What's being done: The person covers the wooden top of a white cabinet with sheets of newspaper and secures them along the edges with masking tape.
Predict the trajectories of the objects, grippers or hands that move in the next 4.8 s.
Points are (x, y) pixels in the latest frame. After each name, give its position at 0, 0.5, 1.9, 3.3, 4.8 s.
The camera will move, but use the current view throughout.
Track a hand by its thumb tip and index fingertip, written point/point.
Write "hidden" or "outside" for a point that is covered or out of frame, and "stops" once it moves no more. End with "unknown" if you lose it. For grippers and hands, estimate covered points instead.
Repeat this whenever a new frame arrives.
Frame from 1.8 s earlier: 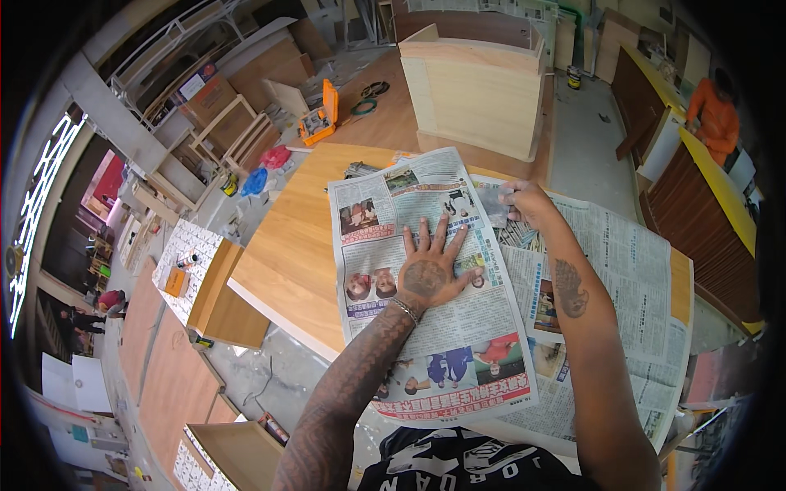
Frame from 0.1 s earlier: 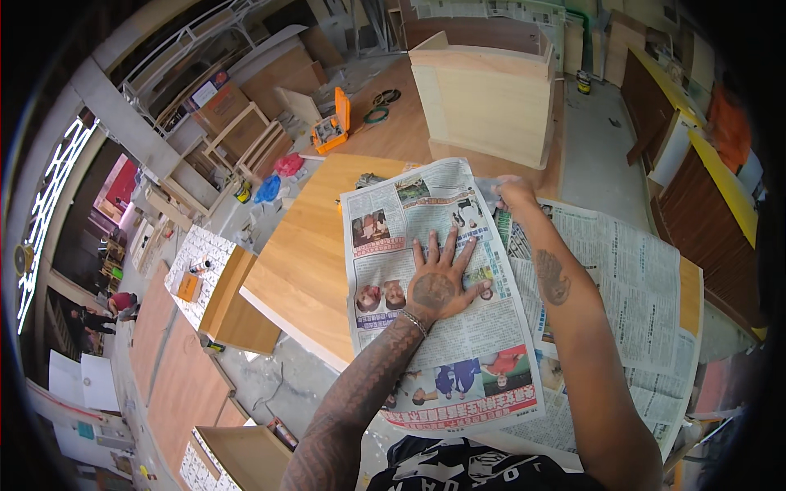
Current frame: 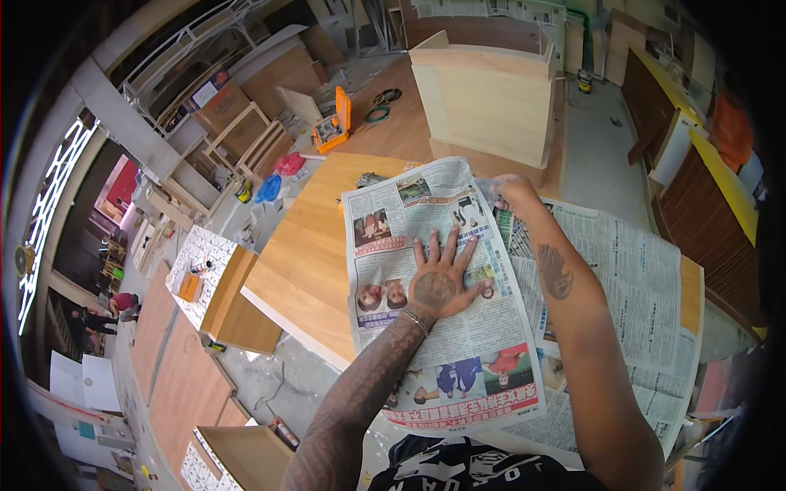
newspaper sheet with red headline and colour photos: (441, 300) (441, 299) (441, 290) (447, 296) (460, 284)
flat metal scraper blade: (488, 190) (489, 194) (479, 187) (545, 169) hidden
right hand: (493, 185)/(492, 177) (490, 188)/(491, 181) (481, 181)/(487, 174) (560, 158)/(561, 149) (609, 294)/(616, 291)

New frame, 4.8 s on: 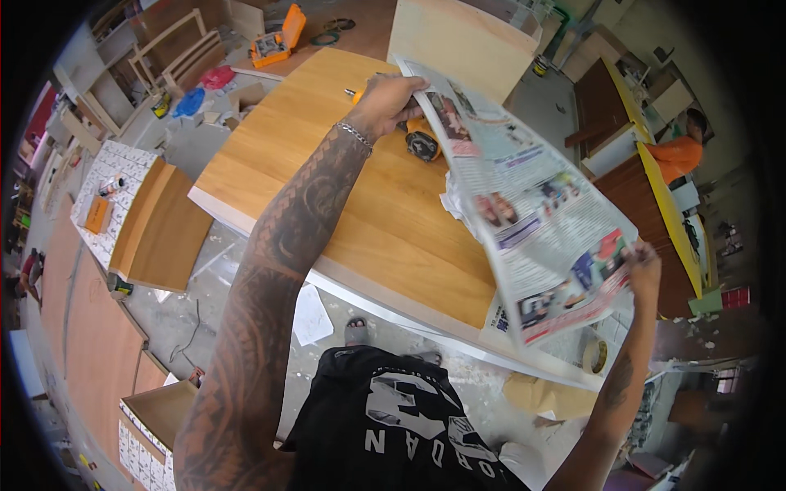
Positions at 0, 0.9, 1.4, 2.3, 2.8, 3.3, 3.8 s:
newspaper sheet with red headline and colour photos: (531, 211) (552, 207) (633, 165) (319, 182) (313, 177) (361, 174) (387, 180)
left hand: (427, 77)/(425, 83) (418, 128)/(395, 118) (502, 77)/(476, 53) (215, 142)/(204, 141) (266, 212)/(252, 180) (292, 207)/(273, 176) (307, 201)/(292, 171)
right hand: (626, 248)/(629, 247) (656, 216)/(660, 209) (750, 265)/(752, 257) (465, 154)/(475, 133) (371, 298)/(375, 259) (421, 278)/(426, 243) (500, 302)/(507, 279)

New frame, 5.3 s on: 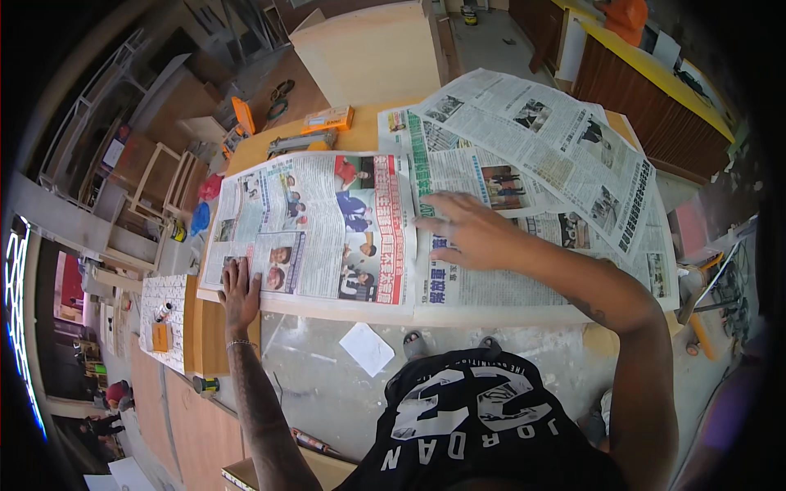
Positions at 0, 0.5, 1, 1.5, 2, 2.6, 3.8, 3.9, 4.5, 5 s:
newspaper sheet with red headline and colour photos: (309, 225) (310, 229) (330, 218) (326, 227) (332, 225) (325, 226) stops
right hand: (438, 248)/(420, 218) (385, 240)/(411, 239) (410, 239)/(425, 218) (395, 187)/(416, 182) (424, 194)/(427, 177) (378, 315)/(367, 286) (386, 306)/(379, 279) (388, 299)/(379, 273) (397, 315)/(389, 289) (401, 312)/(393, 287)

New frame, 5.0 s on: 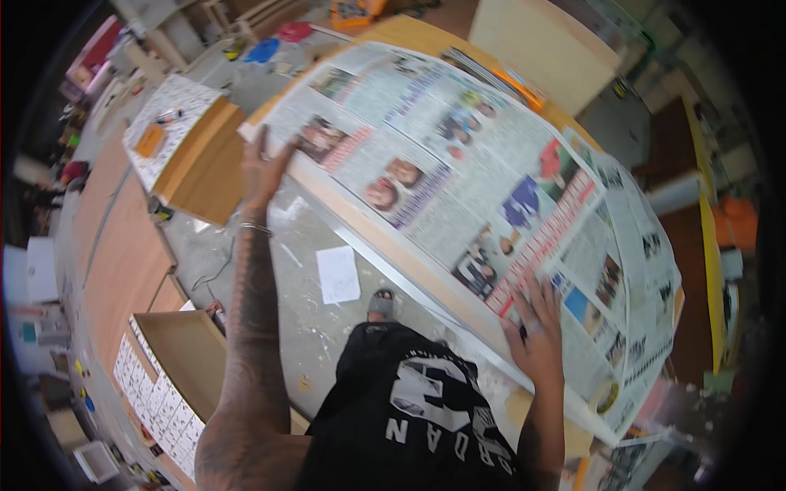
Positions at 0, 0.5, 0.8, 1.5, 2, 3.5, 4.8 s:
roll of masking tape: (604, 395) (604, 395) (604, 395) (604, 395) (604, 395) (517, 366) hidden
left hand: (294, 143)/(265, 126) (308, 135)/(275, 123) (314, 134)/(280, 119) (315, 132)/(282, 119) (307, 136)/(262, 126) (506, 373)/(523, 366) (239, 113)/(234, 116)
right hand: (510, 317)/(519, 288) (515, 311)/(523, 281) (517, 313)/(526, 285) (523, 313)/(530, 284) (566, 327)/(581, 299) (574, 378)/(569, 339) (619, 433)/(620, 429)

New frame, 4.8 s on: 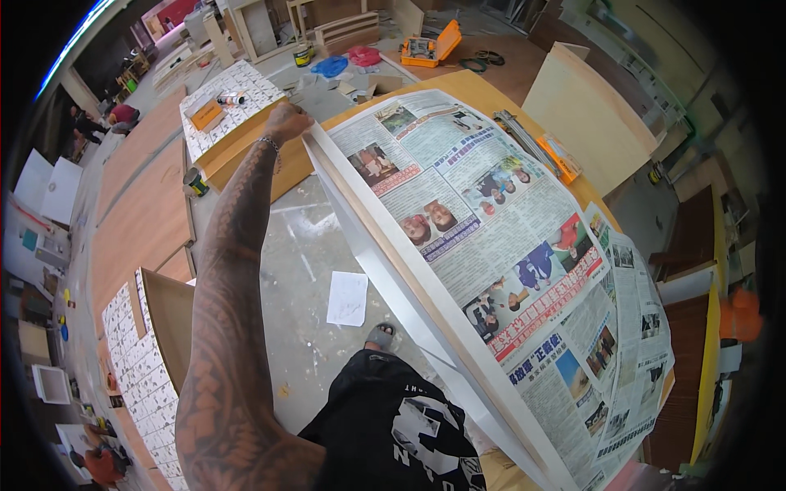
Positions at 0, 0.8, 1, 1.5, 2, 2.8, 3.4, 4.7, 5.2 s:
newspaper sheet with black headline: (641, 338) (641, 338) (641, 338) (641, 338) (641, 338) (641, 338) (641, 338) (659, 376) (658, 365)
left hand: (310, 116)/(305, 117) (317, 120)/(314, 119) (318, 120)/(317, 119) (319, 124)/(322, 126) (373, 202)/(375, 174) (469, 353)/(480, 313) (474, 350)/(495, 321) (689, 365)/(688, 358) (659, 381)/(655, 370)
right hand: outside outside outside (575, 482)/(574, 488) (579, 478)/(579, 483) (577, 477)/(581, 483) (574, 480)/(583, 484) (602, 483)/(601, 483) (603, 481)/(603, 481)

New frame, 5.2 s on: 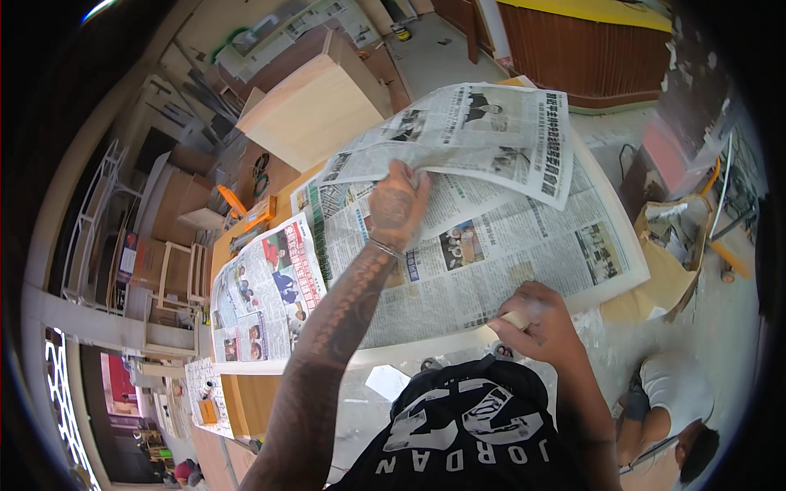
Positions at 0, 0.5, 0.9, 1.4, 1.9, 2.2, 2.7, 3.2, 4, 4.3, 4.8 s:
flat metal scraper blade: hidden hidden hidden (328, 304) (325, 376) (318, 378) (320, 385) hidden hidden hidden hidden
roll of masking tape: (516, 319) (508, 326) (506, 342) (500, 338) (502, 343) (377, 464) outside (288, 457) (273, 451) (292, 431) (300, 407)
left hand: (425, 172)/(413, 178) (402, 183)/(382, 173) (390, 183)/(380, 179) (309, 287)/(300, 290) (309, 367)/(295, 360) (304, 368)/(283, 364) (302, 375)/(288, 364) (234, 339)/(221, 333) (265, 327)/(277, 322) (290, 298)/(303, 295) (288, 268)/(295, 269)
right hand: (493, 326)/(507, 318) (492, 328)/(499, 321) (487, 345)/(495, 337) (487, 338)/(496, 329) (487, 341)/(504, 336) outside/(371, 482) outside (282, 481)/(302, 473) (265, 451)/(279, 459) (289, 429)/(293, 436) (295, 410)/(303, 409)

